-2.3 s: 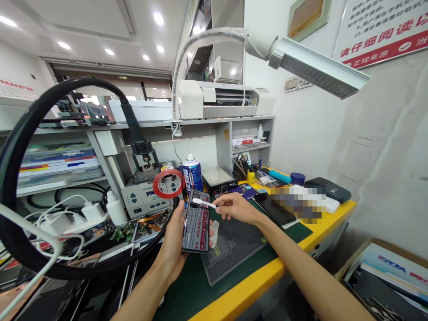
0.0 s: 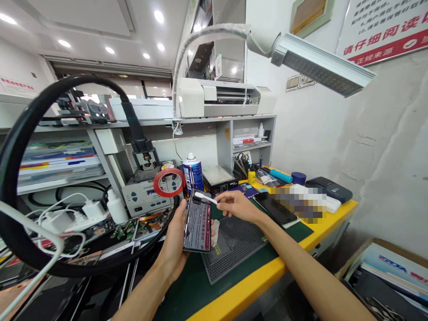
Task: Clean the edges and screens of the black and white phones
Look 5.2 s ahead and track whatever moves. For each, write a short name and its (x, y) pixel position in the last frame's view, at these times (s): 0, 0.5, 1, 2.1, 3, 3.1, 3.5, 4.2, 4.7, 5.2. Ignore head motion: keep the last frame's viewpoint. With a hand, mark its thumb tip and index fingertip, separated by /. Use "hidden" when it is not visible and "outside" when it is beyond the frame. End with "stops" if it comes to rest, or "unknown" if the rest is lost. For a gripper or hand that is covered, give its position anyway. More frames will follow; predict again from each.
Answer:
black smartphone: (198, 223) (198, 223) (198, 224) (199, 224) (199, 220) (199, 220) (193, 215) (186, 211) (190, 217) (201, 220)
small white cleaning brush: (209, 199) (209, 198) (210, 199) (211, 196) (208, 194) (208, 194) (203, 212) (205, 219) (212, 196) (238, 188)
left hand: (190, 202)/(205, 208) (190, 203)/(206, 208) (191, 202)/(208, 209) (192, 203)/(209, 209) (189, 202)/(207, 207) (189, 202)/(206, 207) (184, 200)/(201, 203) (176, 200)/(193, 199) (182, 203)/(201, 205) (199, 202)/(212, 213)
right hand: (218, 206)/(213, 203) (218, 206)/(212, 203) (217, 205)/(213, 203) (217, 204)/(213, 202) (216, 199)/(214, 198) (216, 200)/(213, 200) (214, 214)/(210, 216) (215, 222)/(214, 224) (220, 200)/(220, 203) (226, 183)/(223, 192)

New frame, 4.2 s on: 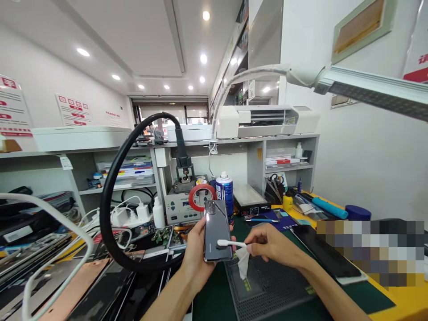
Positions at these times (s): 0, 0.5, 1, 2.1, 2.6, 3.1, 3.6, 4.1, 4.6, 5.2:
black smartphone: (217, 230) (221, 237) (233, 243) (238, 251) (240, 260) (239, 259) (227, 245) (230, 250) (234, 254) (226, 247)
small white cleaning brush: (235, 243) (243, 218) (273, 215) (264, 224) (262, 227) (259, 227) (244, 215) (239, 217) (237, 219) (230, 236)
left hand: (209, 217)/(224, 218) (214, 220)/(232, 226) (232, 224)/(243, 238) (228, 222)/(241, 239) (230, 227)/(257, 251) (227, 223)/(257, 247) (213, 218)/(232, 231) (215, 219)/(239, 237) (219, 220)/(245, 238) (210, 218)/(232, 232)
right hand: (246, 249)/(245, 251) (252, 225)/(252, 228) (260, 207)/(256, 216) (250, 225)/(264, 231) (248, 229)/(258, 234) (245, 226)/(256, 234) (254, 215)/(253, 231) (248, 220)/(255, 231) (246, 223)/(253, 231) (240, 236)/(249, 243)

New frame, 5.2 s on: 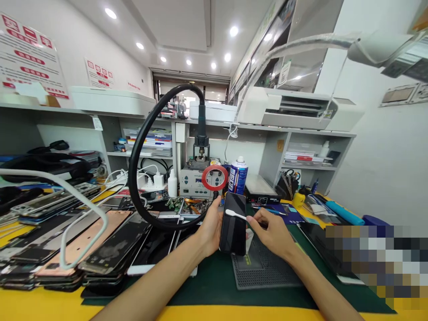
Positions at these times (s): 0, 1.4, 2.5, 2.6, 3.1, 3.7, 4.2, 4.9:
black smartphone: (233, 224) (224, 217) (232, 227) (231, 228) (227, 220) (219, 210) (216, 208) (220, 212)
small white cleaning brush: (239, 216) (236, 225) (251, 203) (251, 203) (245, 212) (237, 231) (238, 230) (243, 224)
left hand: (222, 196)/(242, 213) (214, 192)/(232, 205) (225, 197)/(242, 215) (225, 197)/(242, 215) (218, 194)/(236, 209) (208, 189)/(228, 199) (206, 188)/(224, 197) (210, 189)/(229, 200)
right hand: (249, 217)/(255, 226) (246, 224)/(254, 232) (259, 207)/(267, 218) (258, 207)/(266, 218) (253, 214)/(262, 223) (245, 229)/(254, 236) (247, 228)/(255, 236) (251, 222)/(261, 232)

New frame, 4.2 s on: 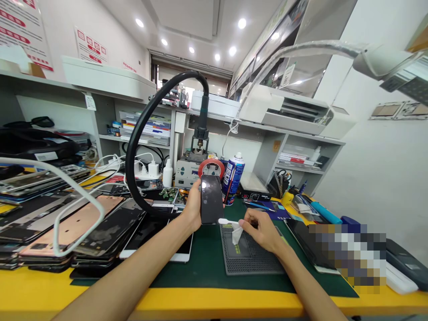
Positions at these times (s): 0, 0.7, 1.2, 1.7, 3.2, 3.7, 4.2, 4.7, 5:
black smartphone: (211, 200) (215, 204) (218, 207) (220, 211) (228, 226) (228, 227) (227, 225) (227, 221) (225, 215)
small white cleaning brush: (231, 222) (235, 217) (238, 208) (244, 200) (243, 199) (241, 201) (236, 208) (231, 217) (229, 222)
left hand: (203, 180)/(220, 190) (207, 181)/(225, 194) (212, 183)/(227, 195) (215, 184)/(230, 200) (226, 192)/(242, 217) (227, 193)/(241, 217) (226, 192)/(239, 214) (222, 190)/(237, 208) (217, 188)/(232, 204)
right hand: (240, 220)/(246, 228) (244, 215)/(252, 225) (247, 209)/(255, 220) (252, 203)/(259, 215) (251, 203)/(258, 214) (248, 205)/(256, 215) (244, 210)/(252, 219) (240, 217)/(247, 225) (237, 221)/(245, 229)

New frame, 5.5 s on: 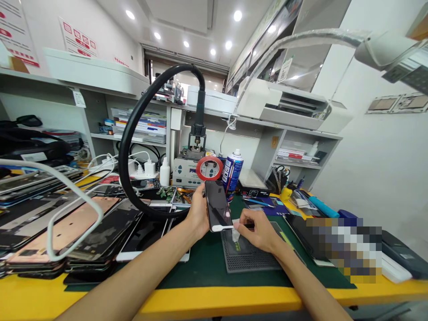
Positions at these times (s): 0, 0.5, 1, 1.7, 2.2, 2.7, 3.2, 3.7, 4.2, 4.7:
black smartphone: (217, 206) (215, 204) (221, 209) (225, 216) (229, 221) (227, 221) (224, 216) (221, 210) (214, 202) (212, 200)
small white cleaning brush: (226, 227) (228, 226) (230, 215) (234, 203) (239, 196) (243, 195) (239, 197) (234, 205) (230, 216) (230, 222)
left hand: (206, 184)/(224, 194) (204, 183)/(223, 192) (210, 184)/(228, 196) (217, 188)/(233, 204) (222, 191)/(240, 208) (222, 191)/(239, 206) (219, 188)/(233, 203) (214, 185)/(227, 197) (206, 181)/(223, 191) (202, 180)/(219, 189)
right hand: (235, 223)/(244, 230) (237, 222)/(245, 228) (238, 215)/(245, 223) (243, 206)/(251, 216) (248, 200)/(256, 211) (251, 198)/(258, 211) (249, 201)/(256, 212) (244, 206)/(252, 216) (240, 215)/(248, 223) (239, 220)/(246, 226)

